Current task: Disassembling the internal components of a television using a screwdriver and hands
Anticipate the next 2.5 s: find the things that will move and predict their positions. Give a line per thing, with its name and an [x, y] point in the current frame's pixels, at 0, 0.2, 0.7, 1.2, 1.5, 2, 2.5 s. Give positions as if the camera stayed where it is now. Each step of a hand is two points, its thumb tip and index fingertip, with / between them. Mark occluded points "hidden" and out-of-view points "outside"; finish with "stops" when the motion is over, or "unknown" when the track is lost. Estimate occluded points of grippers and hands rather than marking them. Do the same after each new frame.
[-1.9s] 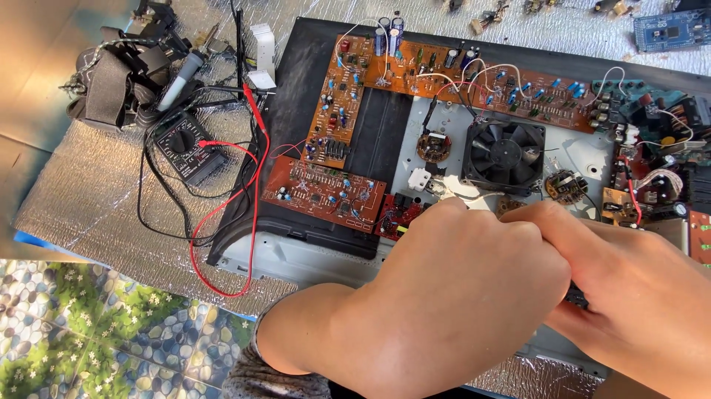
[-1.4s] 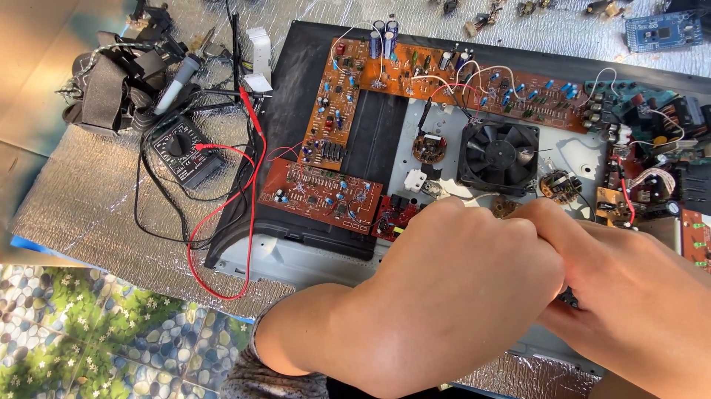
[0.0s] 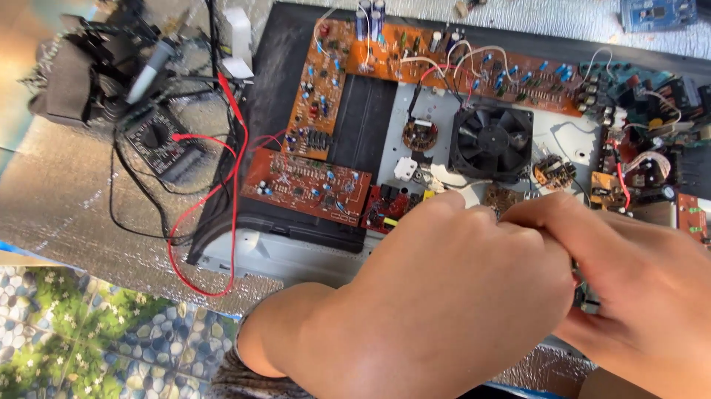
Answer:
left hand: [517, 265]/[506, 271] [557, 232]/[515, 252] [544, 187]/[525, 202] [521, 182]/[520, 206] [525, 192]/[527, 219] [516, 192]/[527, 216] [521, 170]/[516, 199]
right hand: [537, 302]/[521, 225] [542, 285]/[542, 246] [557, 231]/[569, 223] [559, 216]/[548, 182] [560, 214]/[554, 188] [564, 210]/[556, 185] [561, 209]/[548, 172]

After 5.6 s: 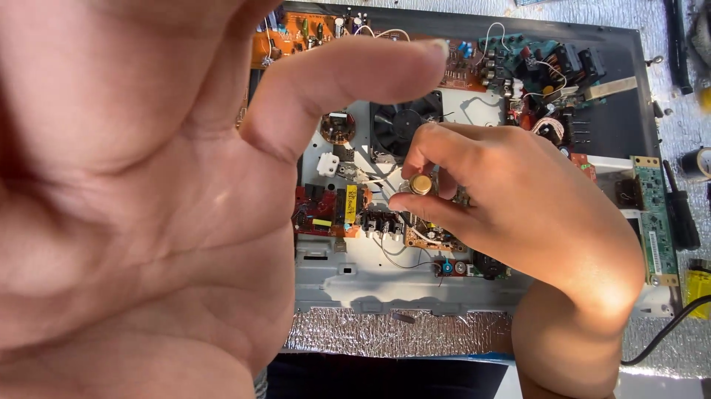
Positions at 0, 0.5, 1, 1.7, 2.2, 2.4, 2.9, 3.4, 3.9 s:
small screwdriver with brass cap: [421, 185] [429, 173] [403, 217] [381, 180] [377, 176] [376, 160] [399, 162] [378, 158] [401, 139]
right hand: [402, 209]/[425, 174] [408, 198]/[430, 165] [395, 239]/[404, 211] [369, 206]/[394, 173] [370, 202]/[386, 175] [374, 179]/[385, 159] [386, 185]/[409, 160] [380, 181]/[376, 149] [391, 164]/[396, 147]

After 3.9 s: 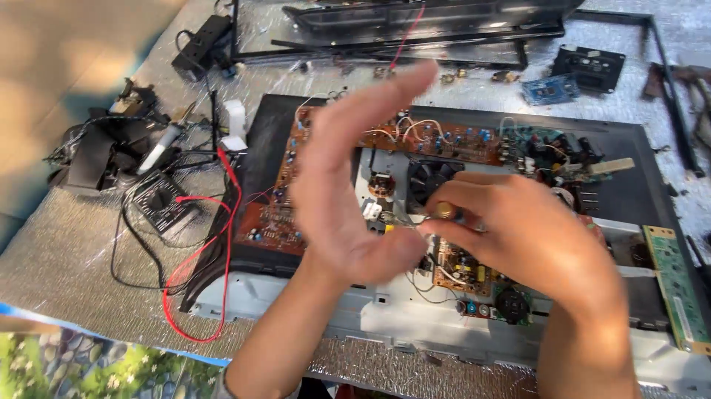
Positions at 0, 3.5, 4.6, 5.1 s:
small screwdriver with brass cap: [443, 211] outside [497, 108] [531, 128]
right hand: [435, 229]/[439, 216] outside [490, 123]/[495, 112] [547, 128]/[555, 110]

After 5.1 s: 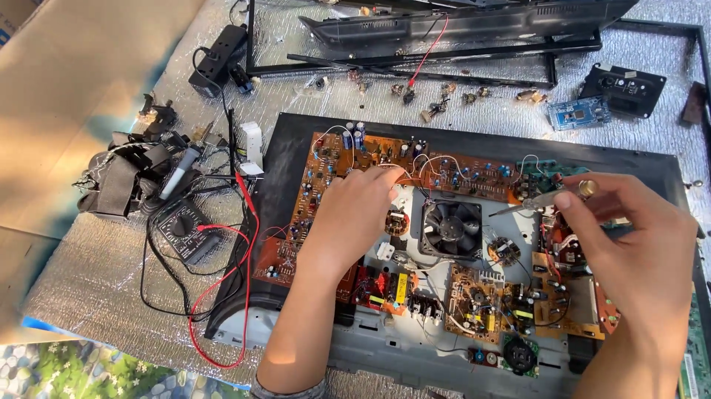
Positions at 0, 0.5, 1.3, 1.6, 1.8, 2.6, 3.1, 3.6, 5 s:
small screwdriver with brass cap: [547, 199] [512, 205] [524, 211] [560, 190] [525, 228] [464, 251] [468, 187] [481, 196] [540, 241]
left hand: [390, 196]/[396, 172] [435, 230]/[440, 212] [430, 244]/[452, 231] [425, 251]/[452, 231] [428, 253]/[450, 233] [390, 251]/[423, 200] [400, 245]/[421, 198] [396, 246]/[412, 201] [401, 239]/[410, 225]
right hand: [562, 202]/[572, 184] [523, 214]/[527, 189] [537, 207]/[548, 194] [550, 204]/[552, 185] [498, 229]/[498, 211] [462, 263]/[479, 263] [468, 202]/[483, 200] [481, 209]/[500, 214] [513, 243]/[514, 227]

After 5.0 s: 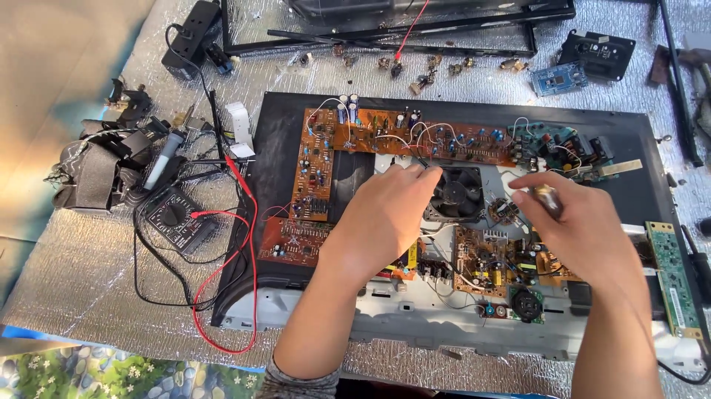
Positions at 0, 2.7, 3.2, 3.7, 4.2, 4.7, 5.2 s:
small screwdriver with brass cap: [544, 197] hidden hidden hidden outside hidden hidden
left hand: [413, 205]/[422, 189] [448, 206]/[464, 193] [447, 206]/[464, 193] [440, 206]/[457, 193] [438, 208]/[453, 197] [427, 210]/[440, 203] [422, 221]/[437, 194]

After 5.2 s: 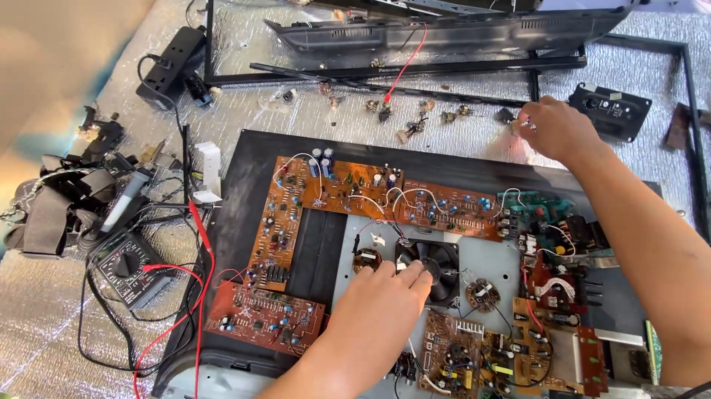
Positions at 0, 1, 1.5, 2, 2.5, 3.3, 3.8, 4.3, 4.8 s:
small brass-coloured electronic component: [522, 122] [516, 232] outside [489, 303] [458, 287] [460, 294] [460, 282] [400, 288] [451, 330]
left hand: [396, 312]/[417, 280] outside outside/[503, 366] [425, 306]/[444, 294] [431, 302]/[444, 289] [422, 301]/[430, 299] [393, 307]/[400, 310] [385, 304]/[387, 298] [380, 313]/[387, 308]
right hand: [524, 130]/[525, 126] [531, 388]/[520, 378] [515, 373]/[530, 361] [497, 298]/[498, 281] [483, 279]/[473, 267] [482, 285]/[477, 272] [479, 273]/[477, 265] [428, 271]/[427, 267] [483, 318]/[474, 303]

